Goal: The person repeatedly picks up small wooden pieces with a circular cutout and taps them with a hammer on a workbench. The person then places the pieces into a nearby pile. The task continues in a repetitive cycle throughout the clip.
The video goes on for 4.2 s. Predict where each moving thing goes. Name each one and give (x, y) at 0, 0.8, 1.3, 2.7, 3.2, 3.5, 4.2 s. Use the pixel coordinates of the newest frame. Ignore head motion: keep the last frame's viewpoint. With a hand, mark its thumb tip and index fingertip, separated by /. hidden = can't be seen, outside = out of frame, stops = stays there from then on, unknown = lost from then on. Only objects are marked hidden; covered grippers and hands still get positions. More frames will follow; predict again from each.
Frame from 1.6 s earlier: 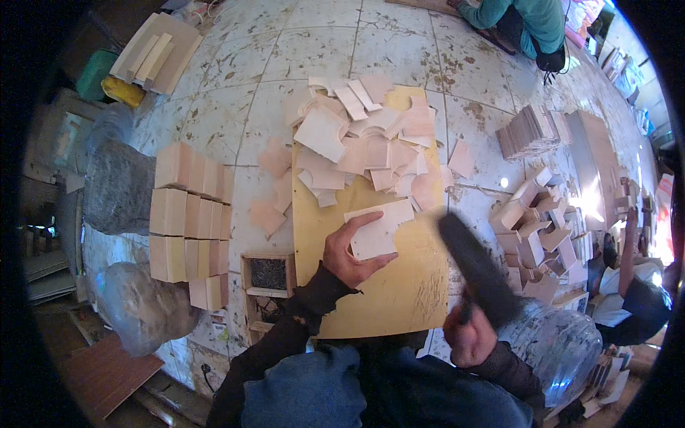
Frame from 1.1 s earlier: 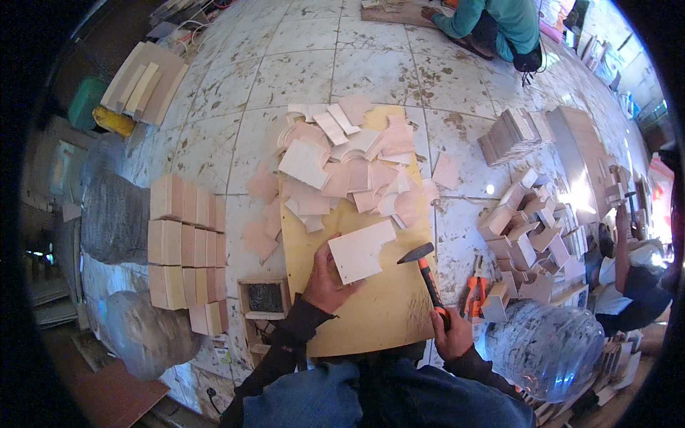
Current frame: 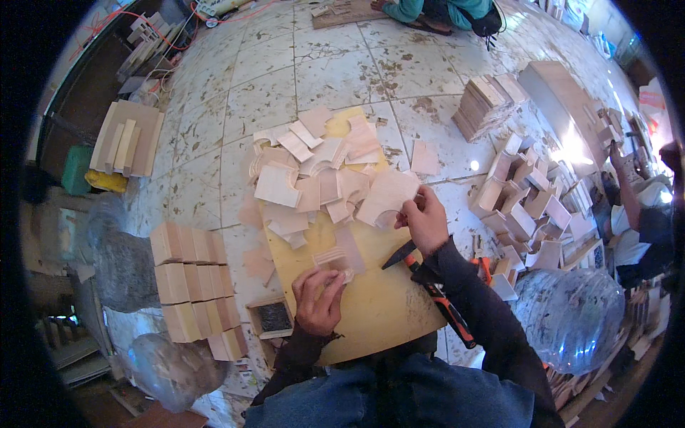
wooden cutout piece with nailed side walls: (340, 258) (317, 265) hidden hidden hidden hidden hidden
flat wooden panel with curved cutout: (387, 197) (334, 243) (334, 230) (350, 222) stops
left hand: (340, 288)/(342, 277) (358, 278)/(300, 259) (345, 270)/(338, 259) (348, 264)/(347, 258) (282, 321)/(277, 318) (280, 320)/(276, 314) (260, 313)/(257, 308)
right hand: (399, 204)/(407, 186) (363, 236)/(370, 205) (361, 260)/(368, 233) (380, 266)/(356, 244) (385, 257)/(361, 238) stops

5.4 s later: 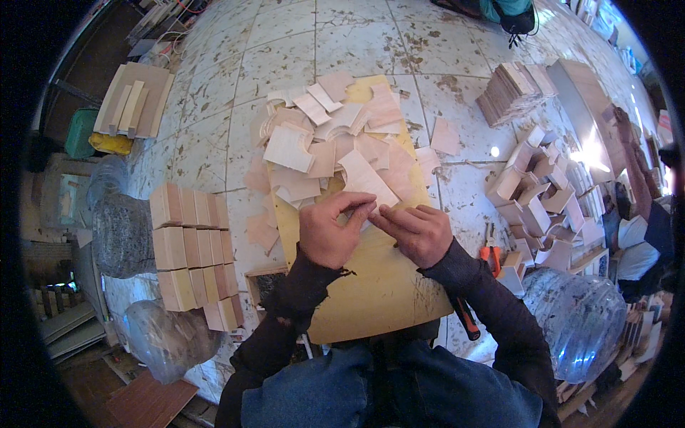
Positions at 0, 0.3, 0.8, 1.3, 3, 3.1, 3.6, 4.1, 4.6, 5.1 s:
hammer with black and orange handle: (459, 307) (430, 253) (442, 239) (527, 314) (520, 334) (494, 306) (440, 250) (435, 254) (430, 249) (418, 231)
flat wooden panel with curved cutout: (367, 182) (369, 186) (366, 183) (371, 191) (371, 191) (372, 192) (360, 215) stops
left hand: (369, 209)/(370, 197) (371, 214)/(373, 205) (372, 218)/(369, 201) (360, 205)/(350, 181) (370, 232)/(356, 195) (370, 232)/(356, 195) (330, 271)/(314, 256) (277, 296)/(275, 292) (271, 267)/(269, 259) (344, 223)/(345, 212)
right hand: (399, 236)/(376, 213) (430, 261)/(441, 249) (457, 284)/(453, 276) (455, 303)/(444, 311) (430, 312)/(432, 305) (427, 306)/(429, 299) (445, 281)/(448, 288) (441, 284)/(441, 293) (439, 281)/(439, 295) (429, 272)/(434, 285)

